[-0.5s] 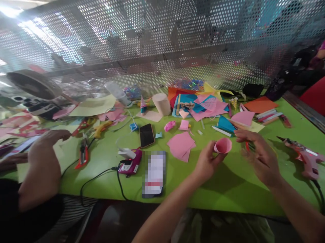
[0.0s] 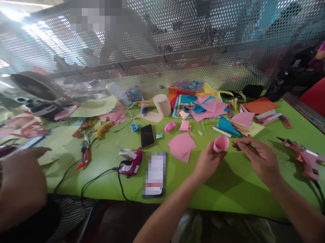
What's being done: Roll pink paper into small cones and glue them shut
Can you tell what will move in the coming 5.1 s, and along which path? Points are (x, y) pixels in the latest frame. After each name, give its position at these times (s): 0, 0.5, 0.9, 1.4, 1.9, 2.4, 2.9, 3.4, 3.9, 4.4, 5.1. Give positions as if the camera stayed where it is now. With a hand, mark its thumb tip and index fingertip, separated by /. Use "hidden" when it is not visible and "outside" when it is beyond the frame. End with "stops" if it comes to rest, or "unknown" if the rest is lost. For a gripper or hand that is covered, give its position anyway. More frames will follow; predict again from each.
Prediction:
pink patterned paper cone: (220, 144) (225, 150) (213, 144) (201, 135) (203, 137) (205, 136) (203, 138) stops
long blue and black tool: hidden hidden outside outside outside outside (296, 173) (262, 168) (246, 166) (245, 166) (234, 165)
left hand: (225, 153)/(221, 150) (220, 156)/(221, 150) (214, 148)/(211, 145) (203, 141)/(200, 142) (203, 142)/(198, 134) (208, 139)/(206, 131) (258, 156)/(262, 152) (257, 170)/(248, 151) (234, 155)/(233, 144) (236, 159)/(233, 147) (238, 162)/(238, 146)
right hand: (239, 145)/(234, 144) (232, 148)/(234, 149) (239, 140)/(236, 142) (231, 145)/(231, 147) (312, 139)/(298, 130) outside (295, 162)/(284, 154) (268, 162)/(263, 155) (266, 174)/(254, 162) (254, 176)/(251, 163) (249, 174)/(238, 169)

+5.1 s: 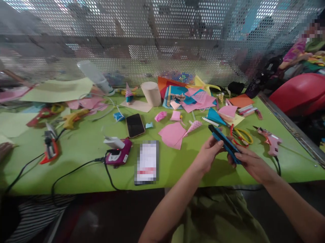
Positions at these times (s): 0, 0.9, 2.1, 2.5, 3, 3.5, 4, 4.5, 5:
pink patterned paper cone: (194, 126) (194, 126) (196, 125) (194, 123) (175, 119) (167, 123) (188, 125) (199, 130) (199, 125)
long blue and black tool: (225, 144) (226, 146) (280, 123) (272, 125) (265, 127) stops
left hand: (227, 142)/(226, 131) (230, 146)/(228, 134) (195, 130)/(191, 122) (190, 128)/(190, 125) (179, 123)/(175, 122) (167, 127)/(170, 131) (188, 132)/(186, 126) (199, 140)/(196, 136) (183, 137)/(183, 131)
right hand: (234, 153)/(225, 151) (231, 151)/(227, 153) (284, 127)/(286, 128) unknown

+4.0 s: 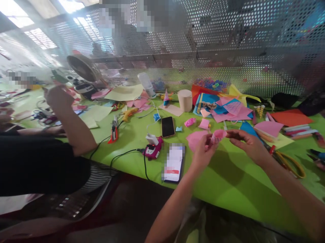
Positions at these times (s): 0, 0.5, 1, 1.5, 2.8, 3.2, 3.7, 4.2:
pink patterned paper cone: (218, 136) (229, 145) (230, 139) (224, 134) stops
cut pink paper sheet: (233, 113) (233, 113) (233, 113) (233, 113) (234, 105) (234, 108) (204, 129) (200, 127)
left hand: (217, 144)/(215, 137) (228, 155)/(225, 150) (210, 147)/(210, 141) (204, 142)/(206, 134) (207, 138)/(207, 129) (210, 134)/(210, 127) (203, 133)/(202, 133) (201, 133)/(199, 133)
right hand: (229, 139)/(226, 133) (231, 146)/(228, 137) (235, 137)/(234, 131) (228, 135)/(227, 129) (233, 116)/(228, 116) (248, 103)/(244, 100) (229, 130)/(223, 122) (234, 120)/(235, 122)

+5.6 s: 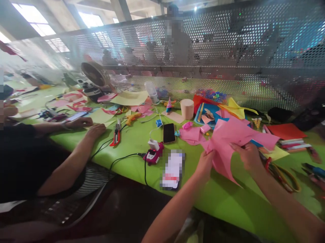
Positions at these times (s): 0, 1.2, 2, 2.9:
cut pink paper sheet: (221, 150) (221, 158) (208, 157) (208, 160)
pink paper offcut: (249, 135) (242, 148) hidden hidden
pink patterned paper scrap: (244, 119) (244, 119) (243, 123) (206, 140)
left hand: (219, 149)/(217, 150) (215, 147)/(217, 145) (204, 148)/(201, 147) (200, 139)/(209, 143)
right hand: (230, 143)/(229, 143) (233, 152)/(229, 152) (238, 124)/(236, 123) (213, 162)/(206, 155)

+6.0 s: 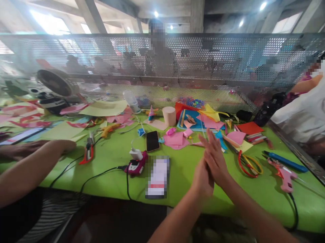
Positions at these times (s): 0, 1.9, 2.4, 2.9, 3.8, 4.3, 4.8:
long pink paper scrap: (212, 124) (212, 124) (204, 120) (202, 118) (210, 120) (212, 116) (223, 104)
left hand: (207, 149)/(213, 143) (196, 155)/(200, 154) (197, 156)/(202, 157) stops
right hand: (203, 154)/(197, 137) (227, 107)/(228, 104) (210, 128)/(207, 124) (208, 123)/(206, 122) (215, 126)/(217, 123) (221, 117)/(220, 118) (233, 107)/(232, 106)

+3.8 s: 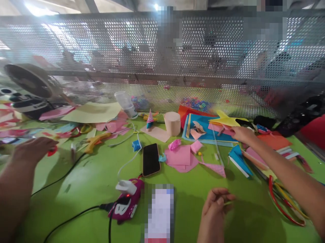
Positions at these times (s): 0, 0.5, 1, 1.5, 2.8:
long pink paper scrap: (223, 129) (227, 125) (244, 110) (236, 119) hidden
right hand: (230, 135)/(231, 131) (239, 126)/(237, 127) (258, 115)/(254, 112) (247, 127)/(244, 127) unknown

